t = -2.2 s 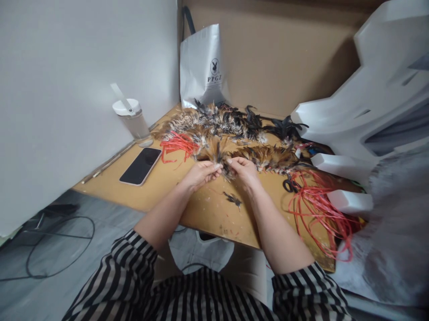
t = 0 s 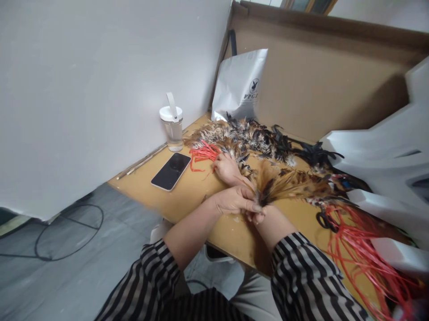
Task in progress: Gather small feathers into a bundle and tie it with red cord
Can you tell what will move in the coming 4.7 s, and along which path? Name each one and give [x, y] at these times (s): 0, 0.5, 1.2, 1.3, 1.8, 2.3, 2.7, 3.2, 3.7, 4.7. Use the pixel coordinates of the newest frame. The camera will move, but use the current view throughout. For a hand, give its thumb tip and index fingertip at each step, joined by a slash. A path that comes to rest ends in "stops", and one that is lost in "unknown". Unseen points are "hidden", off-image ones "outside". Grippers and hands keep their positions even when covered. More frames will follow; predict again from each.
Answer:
small brown feather bundle: [268, 185] [255, 170] [250, 162] [257, 169] [264, 181] [253, 167] [253, 162] [261, 179] [263, 182] [277, 188]
thin red cord strand: hidden [261, 191] [262, 193] [263, 195] [268, 201] [277, 190] [272, 190] [270, 196] [267, 196] [268, 202]
left hand: [261, 210]/[262, 214] [258, 192]/[261, 194] [255, 186]/[256, 185] [260, 192]/[259, 193] [264, 201]/[262, 203] [253, 186]/[252, 187] [254, 185]/[254, 185] [260, 194]/[259, 196] [264, 197]/[256, 200] [271, 203]/[263, 208]
right hand: [216, 166]/[214, 168] [249, 167]/[249, 175] [265, 197]/[264, 202] [265, 200]/[264, 204] [277, 207]/[273, 208] [296, 194]/[293, 196] [286, 196]/[284, 199] [279, 196]/[277, 199] [277, 193]/[274, 198] [271, 200]/[268, 201]

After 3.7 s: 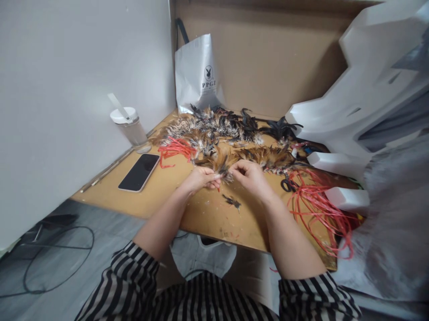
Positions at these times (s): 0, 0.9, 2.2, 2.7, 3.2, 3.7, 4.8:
small brown feather bundle: [222, 163] [232, 166] [223, 165] [235, 176] [224, 163] [226, 164] [222, 166]
thin red cord strand: [226, 175] [227, 180] [219, 177] [227, 188] [222, 175] [225, 177] [223, 179]
left hand: [223, 176]/[220, 181] [226, 180]/[224, 186] [222, 177]/[220, 182] [227, 192]/[223, 197] [222, 180]/[221, 181] [224, 180]/[226, 184] [223, 177]/[222, 180]
right hand: [232, 170]/[231, 175] [228, 178]/[228, 179] [223, 176]/[223, 181] [227, 185]/[228, 186] [221, 172]/[224, 175] [224, 174]/[228, 176] [222, 177]/[225, 181]

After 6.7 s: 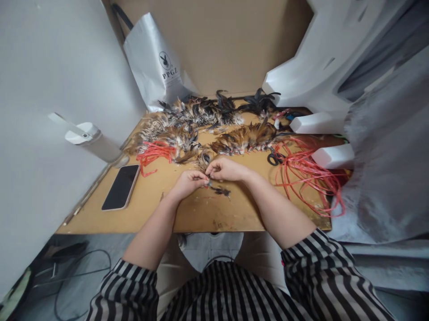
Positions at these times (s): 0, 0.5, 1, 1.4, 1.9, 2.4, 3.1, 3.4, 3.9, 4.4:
small brown feather bundle: [204, 164] [205, 165] [205, 164] [204, 165] [204, 161] [207, 160] [207, 161] [207, 162] [205, 162] [203, 154]
thin red cord strand: [208, 177] [207, 179] [207, 179] [206, 180] [207, 177] [205, 177] [205, 178] [204, 178] [202, 176] [197, 167]
left hand: [209, 182]/[207, 182] [209, 182]/[206, 181] [209, 180]/[205, 179] [208, 181]/[204, 178] [206, 182]/[207, 180] [204, 178]/[208, 177] [202, 183]/[204, 184] [201, 184]/[204, 184] [201, 180]/[201, 180] [190, 161]/[187, 160]
right hand: [213, 177]/[206, 177] [211, 178]/[209, 182] [214, 179]/[211, 181] [210, 179]/[208, 181] [211, 177]/[207, 176] [210, 177]/[204, 177] [212, 174]/[208, 177] [212, 172]/[211, 175] [208, 164]/[209, 164] [204, 162]/[201, 169]

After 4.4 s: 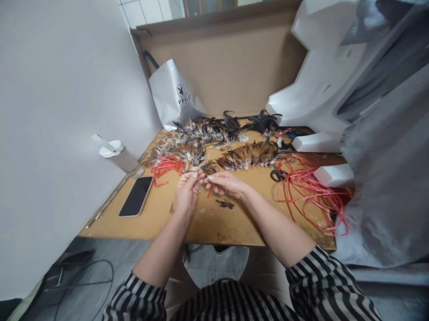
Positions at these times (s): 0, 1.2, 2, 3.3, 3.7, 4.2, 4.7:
left hand: [199, 175]/[196, 174] [213, 172]/[214, 172] [213, 176]/[212, 178] [212, 177]/[211, 179] [212, 177]/[211, 177] [209, 173]/[208, 177] [209, 172]/[207, 174]
right hand: [210, 176]/[208, 182] [215, 172]/[216, 168] [212, 173]/[216, 174] stops

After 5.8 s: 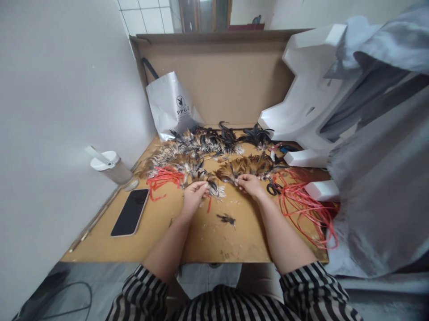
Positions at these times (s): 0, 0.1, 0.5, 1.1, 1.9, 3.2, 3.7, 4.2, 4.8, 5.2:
short red cord piece: [209, 203] [209, 203] [209, 203] [209, 203] [209, 203] [211, 180] [207, 184] [212, 184] [217, 187] [220, 186]
left hand: [208, 185]/[208, 184] [206, 184]/[206, 183] [205, 184]/[205, 183] [196, 181]/[197, 180] [182, 177]/[183, 177] [215, 184]/[215, 184] [209, 184]/[210, 182] [213, 187]/[214, 187] [216, 189]/[216, 187] [219, 192]/[218, 190]
right hand: [234, 180]/[238, 184] [236, 180]/[240, 184] [239, 182]/[241, 184] [230, 185]/[229, 188] [222, 188]/[220, 190] [215, 187]/[214, 189] [213, 191]/[213, 193] [216, 190]/[214, 193] [216, 192]/[217, 193] [217, 189]/[220, 191]

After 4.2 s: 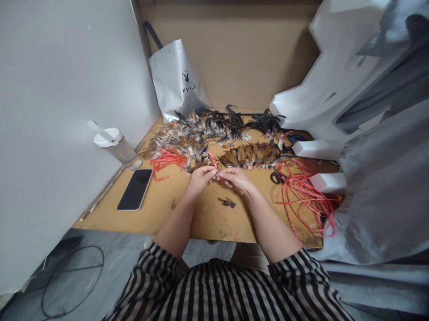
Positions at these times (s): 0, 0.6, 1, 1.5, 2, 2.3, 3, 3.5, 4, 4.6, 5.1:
left hand: [217, 171]/[218, 171] [219, 173]/[220, 171] [223, 176]/[221, 174] [221, 176]/[221, 177] [222, 179]/[221, 178] [222, 179]/[220, 178] [218, 173]/[219, 175] stops

